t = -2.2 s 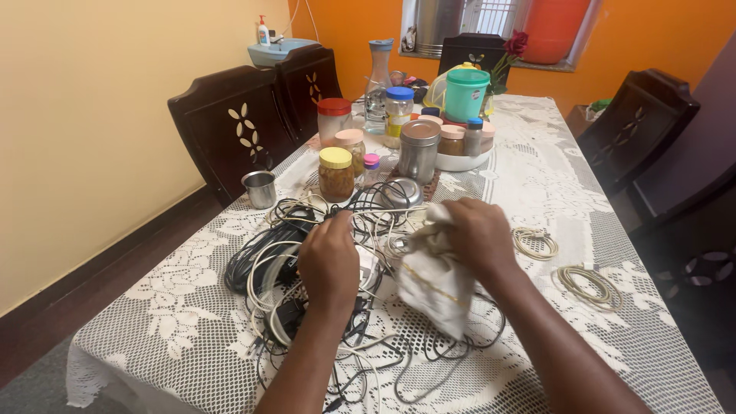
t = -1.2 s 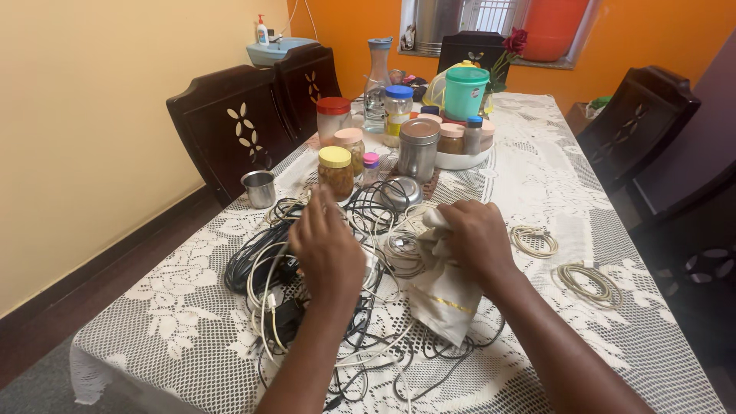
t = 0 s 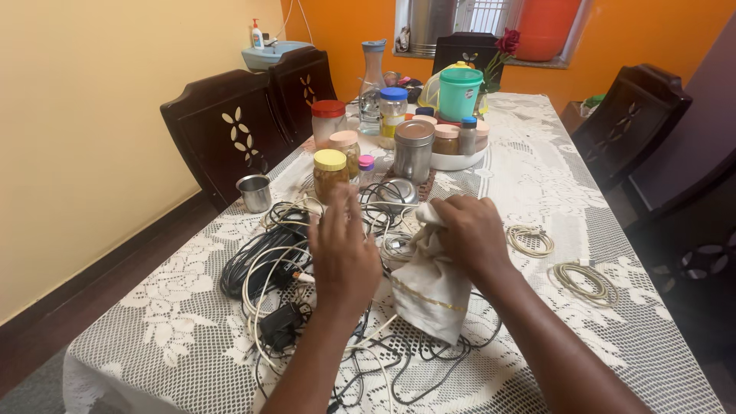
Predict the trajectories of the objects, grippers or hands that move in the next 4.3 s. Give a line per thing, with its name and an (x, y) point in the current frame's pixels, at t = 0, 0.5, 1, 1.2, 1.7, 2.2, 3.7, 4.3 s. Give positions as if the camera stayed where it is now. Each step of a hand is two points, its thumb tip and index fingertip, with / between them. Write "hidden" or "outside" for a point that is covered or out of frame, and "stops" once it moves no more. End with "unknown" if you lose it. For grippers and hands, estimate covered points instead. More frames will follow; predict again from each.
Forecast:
off-white cloth with gold stripe: (431, 282) (472, 259) (456, 279) (463, 292) (468, 288) (472, 294) (430, 291) (428, 293)
white USB cable: (391, 205) (396, 226) (370, 196) (403, 222) (388, 210) (385, 228) (387, 240) (397, 242)
left hand: (370, 234)/(349, 192) (394, 239)/(391, 201) (319, 220)/(313, 206) (388, 235)/(393, 209) (349, 226)/(346, 208) (371, 227)/(369, 225) (379, 245)/(382, 243) (391, 250)/(392, 247)
right hand: (438, 222)/(434, 205) (417, 225)/(409, 214) (437, 218)/(436, 211) (414, 236)/(413, 226) (439, 227)/(433, 219) (432, 248)/(425, 247) (425, 235)/(414, 242) (417, 236)/(407, 246)

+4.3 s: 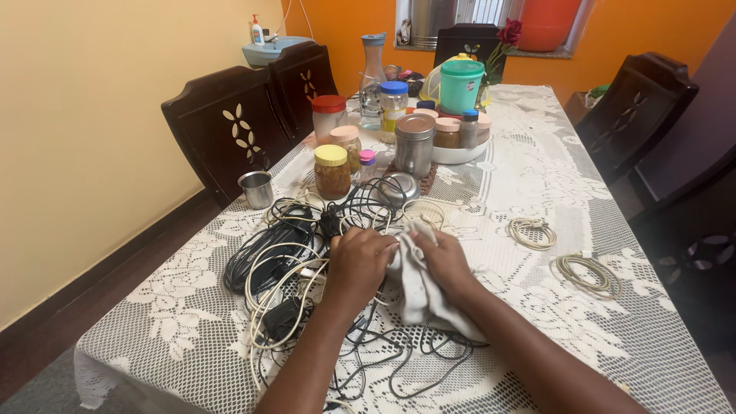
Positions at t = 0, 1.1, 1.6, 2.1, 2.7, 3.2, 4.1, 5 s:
off-white cloth with gold stripe: (425, 287) (447, 306) stops
white USB cable: (397, 239) (374, 333) (385, 321) (415, 287) (392, 275) (376, 262) (395, 282) (403, 266)
left hand: (391, 247)/(392, 244) (329, 255)/(336, 266) (399, 310)/(410, 335) (407, 271)/(406, 261) (374, 253)/(377, 264) (373, 256)/(373, 267) (391, 276)/(386, 276) (410, 290)/(408, 291)
right hand: (417, 233)/(407, 243) (401, 309)/(397, 307) (406, 335)/(394, 285) (414, 275)/(405, 288) (413, 294)/(401, 300) (452, 248)/(451, 234) (404, 248)/(391, 308) (411, 229)/(403, 253)

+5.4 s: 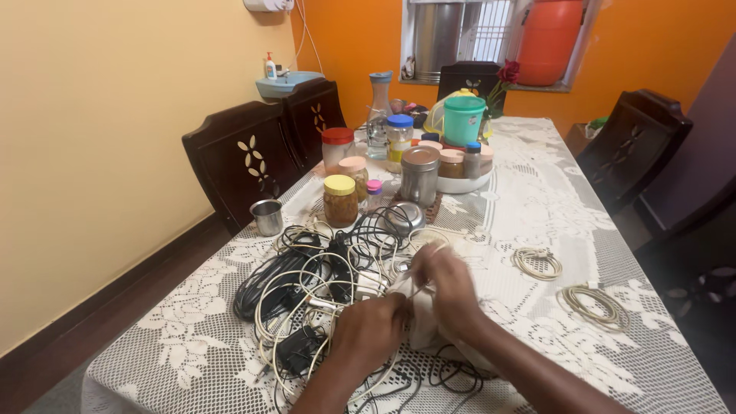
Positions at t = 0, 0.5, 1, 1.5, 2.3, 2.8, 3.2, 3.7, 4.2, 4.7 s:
white USB cable: (411, 292) (403, 289) (403, 277) (405, 297) (402, 287) (411, 270) (404, 283) (413, 280) (424, 258) (412, 299)
left hand: (401, 313)/(402, 313) (399, 314)/(399, 313) (396, 299)/(395, 290) (404, 304)/(403, 281) (399, 295)/(407, 281) (403, 312)/(404, 309) (391, 296)/(397, 276) (410, 297)/(414, 299) (414, 316)/(423, 305) (395, 303)/(404, 284)
right hand: (432, 254)/(420, 273) (412, 269)/(418, 293) (402, 282)/(418, 288) (411, 301)/(438, 314) (435, 255)/(447, 281) (407, 282)/(419, 292) (412, 286)/(440, 308) (455, 226)/(458, 265) (408, 277)/(431, 283) (421, 314)/(437, 322)

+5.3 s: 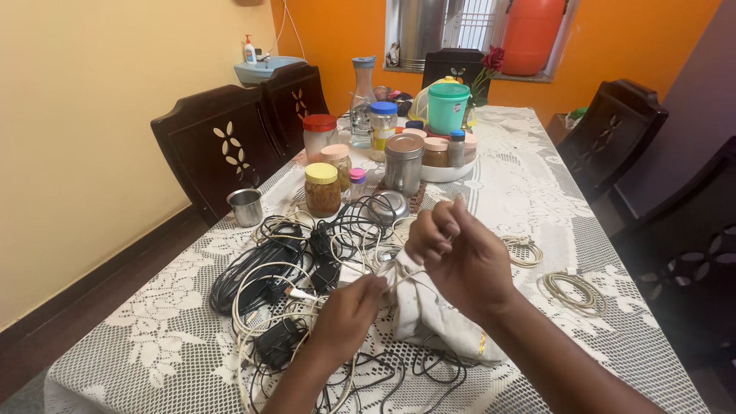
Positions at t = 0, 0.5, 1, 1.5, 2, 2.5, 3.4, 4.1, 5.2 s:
white USB cable: (403, 274) (431, 237) (402, 266) (400, 270) (395, 267) (410, 251) (412, 253) (398, 304) (395, 277)
left hand: (379, 282)/(387, 304) (359, 277)/(354, 286) (351, 263)/(348, 271) (328, 257)/(329, 261) (380, 287)/(385, 292) (384, 294)/(387, 278) (389, 294)/(394, 282) (381, 288)/(371, 286) (385, 302)/(384, 294)
right hand: (462, 194)/(455, 232) (526, 160)/(503, 189) (404, 255)/(430, 282) (385, 293)/(409, 305) (440, 229)/(436, 262) (393, 271)/(426, 284) (384, 273)/(391, 271) (386, 333)/(422, 330) (397, 313)/(398, 311)

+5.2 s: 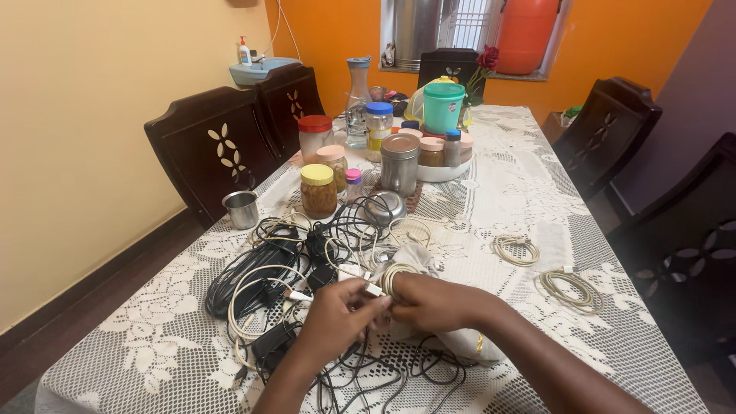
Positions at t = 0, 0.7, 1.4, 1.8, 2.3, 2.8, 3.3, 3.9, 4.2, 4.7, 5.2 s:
white USB cable: (393, 278) (382, 276) (376, 294) (363, 294) (347, 295) (365, 290) (338, 286) (360, 286) (327, 282) (359, 295) (363, 295)
left hand: (384, 303)/(382, 296) (372, 279)/(383, 270) (378, 303)/(374, 276) (371, 292)/(369, 280) (334, 272)/(343, 276) (341, 259)/(361, 272) (289, 259)/(323, 273) (345, 260)/(349, 282) (292, 254)/(304, 274) (339, 262)/(353, 285) (345, 263)/(359, 280)
right hand: (396, 314)/(397, 313) (370, 294)/(360, 293) (371, 317)/(363, 317) (361, 321)/(356, 315) (353, 318)/(346, 275) (379, 278)/(366, 260) (370, 284)/(370, 282) (379, 262)/(373, 255) (387, 280)/(377, 277) (368, 286)/(363, 277) (372, 295)/(368, 292)

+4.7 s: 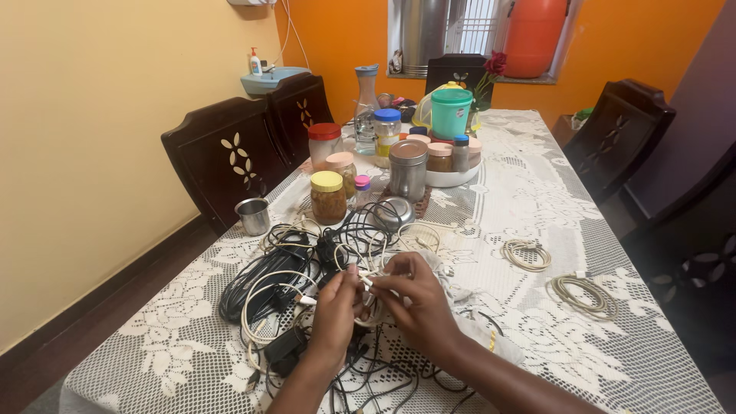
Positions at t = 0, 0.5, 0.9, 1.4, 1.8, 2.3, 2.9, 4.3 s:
white USB cable: (368, 299) (372, 299) (379, 295) (375, 299) (371, 299) (477, 272) (541, 263) (573, 289)
left hand: (348, 267)/(362, 290) (354, 268)/(369, 284) (367, 271)/(379, 281) (364, 271)/(377, 280) (351, 273)/(364, 278) (463, 237)/(475, 248) (530, 230)/(531, 243) (562, 276)/(563, 266)
right hand: (377, 290)/(372, 281) (381, 299)/(377, 296) (381, 288)/(387, 263) (378, 295)/(375, 272) (386, 294)/(373, 257) (470, 291)/(480, 230) (540, 262)/(546, 227) (552, 249)/(553, 239)

